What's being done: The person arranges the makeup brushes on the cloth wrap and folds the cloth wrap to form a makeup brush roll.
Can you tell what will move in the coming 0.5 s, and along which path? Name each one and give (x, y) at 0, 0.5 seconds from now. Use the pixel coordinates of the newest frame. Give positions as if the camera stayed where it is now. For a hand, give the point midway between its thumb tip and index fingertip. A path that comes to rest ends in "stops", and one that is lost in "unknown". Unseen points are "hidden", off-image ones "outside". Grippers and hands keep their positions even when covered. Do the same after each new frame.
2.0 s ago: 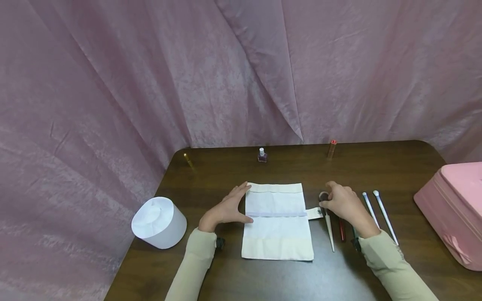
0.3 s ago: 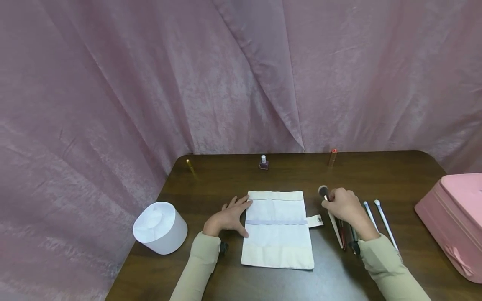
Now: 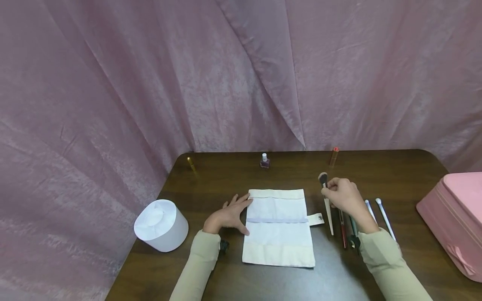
cream-handled makeup brush with dark bristles: (328, 204) (315, 189)
right hand: (322, 189) (315, 177)

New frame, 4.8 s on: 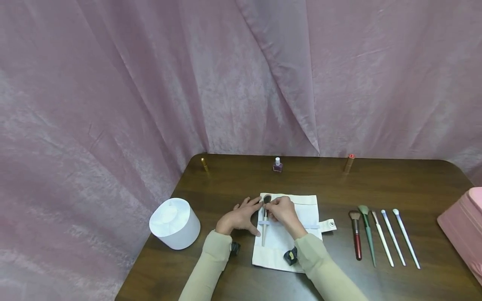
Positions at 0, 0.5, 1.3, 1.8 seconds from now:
cream-handled makeup brush with dark bristles: (265, 222) (265, 227) (264, 231) (263, 232)
right hand: (263, 207) (265, 213) (264, 219) (273, 204)

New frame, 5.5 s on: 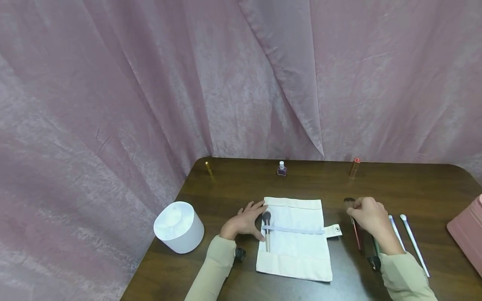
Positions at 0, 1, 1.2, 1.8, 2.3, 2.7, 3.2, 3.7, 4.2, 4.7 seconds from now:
red-handled makeup brush: (354, 224) (332, 206) (326, 202) (309, 193) (301, 196) (295, 198) (291, 202) (289, 207) (288, 209) (284, 220)
right hand: (347, 211) (329, 194) (324, 189) (308, 183) (301, 186) (295, 190) (290, 193) (286, 197) (286, 202) (282, 210)

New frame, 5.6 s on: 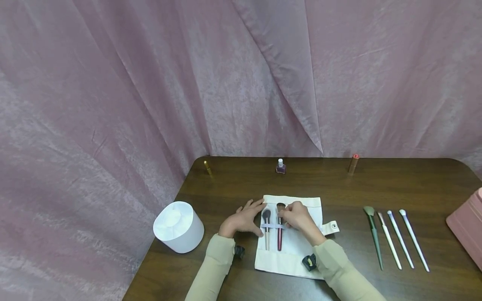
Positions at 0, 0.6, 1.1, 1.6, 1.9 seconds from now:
right hand: (279, 216) (281, 220) (281, 222) (280, 216) (287, 209)

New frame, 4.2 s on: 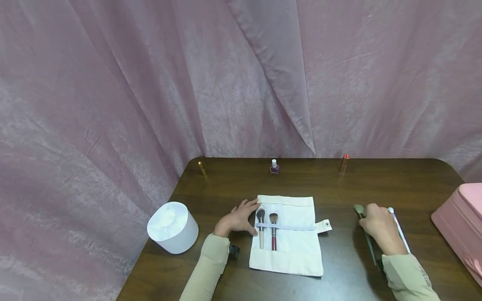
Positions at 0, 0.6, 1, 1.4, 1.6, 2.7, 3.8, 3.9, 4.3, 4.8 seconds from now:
green makeup brush: (367, 235) (360, 229) (351, 217) (347, 210) (342, 203) (299, 191) (285, 208) (285, 210) (285, 214) (286, 217)
right hand: (363, 221) (354, 216) (351, 203) (349, 197) (344, 191) (302, 178) (284, 195) (283, 196) (283, 200) (284, 201)

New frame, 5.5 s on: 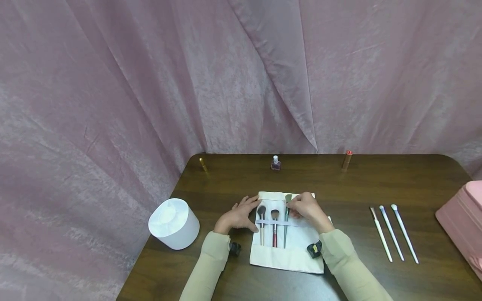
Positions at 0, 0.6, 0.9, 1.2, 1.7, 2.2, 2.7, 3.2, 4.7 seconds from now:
right hand: (285, 207) (284, 212) (284, 215) (286, 217) (287, 211) (292, 206) (311, 202) (341, 199) (366, 218)

